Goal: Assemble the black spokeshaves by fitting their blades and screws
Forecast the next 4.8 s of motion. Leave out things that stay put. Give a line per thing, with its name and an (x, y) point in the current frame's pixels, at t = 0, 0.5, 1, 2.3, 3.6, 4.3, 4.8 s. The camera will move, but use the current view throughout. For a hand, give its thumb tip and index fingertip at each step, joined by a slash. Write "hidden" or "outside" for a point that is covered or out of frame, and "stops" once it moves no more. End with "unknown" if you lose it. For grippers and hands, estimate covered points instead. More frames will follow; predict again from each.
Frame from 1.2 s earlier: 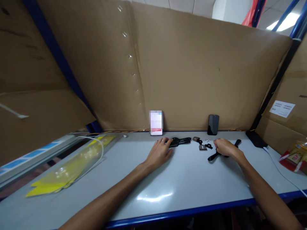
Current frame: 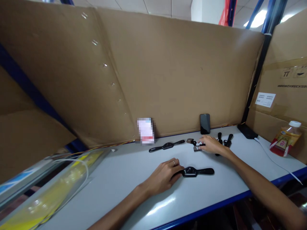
square steel blade: (197, 148) (195, 157) (191, 161) (190, 170) stops
right hand: (200, 148)/(198, 144) (197, 159)/(196, 154) (190, 161)/(189, 158) (192, 156)/(190, 158) (189, 170)/(191, 170) (202, 133)/(200, 135) unknown

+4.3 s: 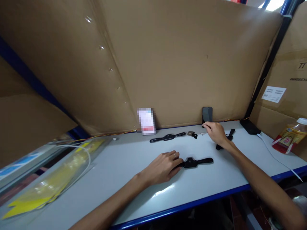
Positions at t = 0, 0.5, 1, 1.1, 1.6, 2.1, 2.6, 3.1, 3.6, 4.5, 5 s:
small silver screw: (202, 134) (199, 138) (197, 142) (193, 148) (189, 158) stops

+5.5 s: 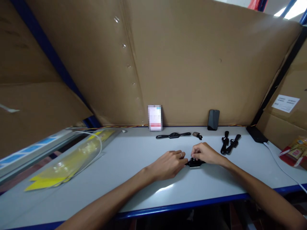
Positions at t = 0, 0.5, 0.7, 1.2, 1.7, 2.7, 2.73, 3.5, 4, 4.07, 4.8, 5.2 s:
left hand: (183, 163)/(182, 167) (183, 163)/(182, 167) (183, 163)/(182, 167) (183, 164)/(182, 168) (183, 163)/(181, 167) (183, 163)/(182, 167) (183, 163)/(182, 167) (183, 163)/(182, 168) (183, 163)/(181, 168) (183, 163)/(181, 168) (183, 165)/(190, 159) (183, 164)/(184, 163)
right hand: (193, 157)/(193, 159) (195, 155)/(194, 158) (194, 155)/(195, 156) (196, 153)/(196, 157) (194, 157)/(196, 160) (192, 158)/(197, 165) (192, 157)/(197, 164) (192, 156)/(199, 163) (191, 155)/(198, 163) (192, 155)/(199, 162) (202, 165)/(196, 163) (202, 165)/(198, 160)

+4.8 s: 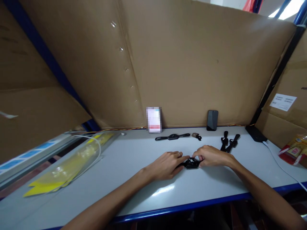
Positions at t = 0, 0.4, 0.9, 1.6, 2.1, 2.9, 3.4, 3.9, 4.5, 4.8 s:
left hand: (182, 166)/(189, 160) (182, 166)/(184, 164) (183, 165)/(182, 167) (182, 165)/(182, 166) (182, 165)/(183, 166) (182, 165)/(183, 166) (182, 165)/(183, 166) (182, 165)/(182, 166) (183, 165)/(183, 166) (183, 157)/(181, 160)
right hand: (202, 166)/(195, 164) (202, 166)/(198, 161) (202, 166)/(198, 163) (203, 164)/(201, 165) (203, 163)/(198, 164) (200, 166)/(195, 168) (200, 160)/(200, 165) (191, 158)/(193, 161) (191, 155)/(193, 160) (190, 158)/(192, 157)

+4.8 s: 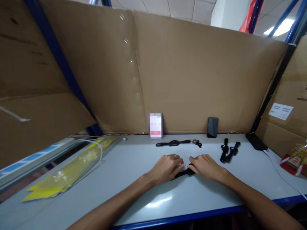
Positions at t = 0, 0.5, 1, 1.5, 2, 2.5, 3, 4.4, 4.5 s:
black spokeshave: (190, 171) (204, 159) (216, 153) (217, 149) stops
black spokeshave: (174, 143) (174, 143) (174, 146) (178, 158) (193, 174) (195, 173) (194, 173) (193, 169) (193, 169)
square steel blade: (195, 142) (195, 142) (195, 142) (195, 142) (195, 142) (197, 141) (199, 157) (193, 167) (193, 167)
black blade cap: (200, 144) (200, 144) (200, 144) (200, 144) (200, 146) (202, 148) (204, 150) hidden hidden
left hand: (183, 164)/(181, 167) (172, 153)/(174, 143) (166, 152)/(173, 150) (166, 161)/(174, 162) (183, 177)/(188, 179) (183, 176)/(185, 175) (182, 175)/(183, 174) (180, 169)/(181, 173) (179, 169)/(181, 173)
right hand: (190, 165)/(192, 165) (204, 154)/(205, 155) (218, 145)/(216, 145) (203, 147)/(199, 143) (201, 149)/(197, 148) (199, 148)/(195, 145) (202, 155)/(195, 150) (195, 164)/(196, 165) (195, 165)/(196, 166)

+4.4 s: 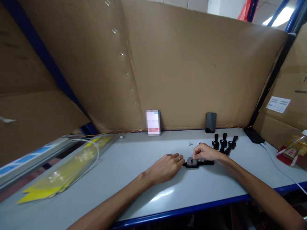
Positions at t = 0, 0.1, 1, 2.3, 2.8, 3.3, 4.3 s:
black blade cap: hidden hidden (202, 145) (192, 164) stops
small silver screw: (191, 144) (191, 144) (191, 144) (189, 144) (198, 147) (203, 149) (200, 151)
right hand: (194, 159)/(195, 160) (194, 160)/(195, 161) (204, 142)/(205, 143) (195, 146)/(189, 146) (203, 148)/(198, 149) (209, 152)/(202, 153) (205, 155)/(202, 157)

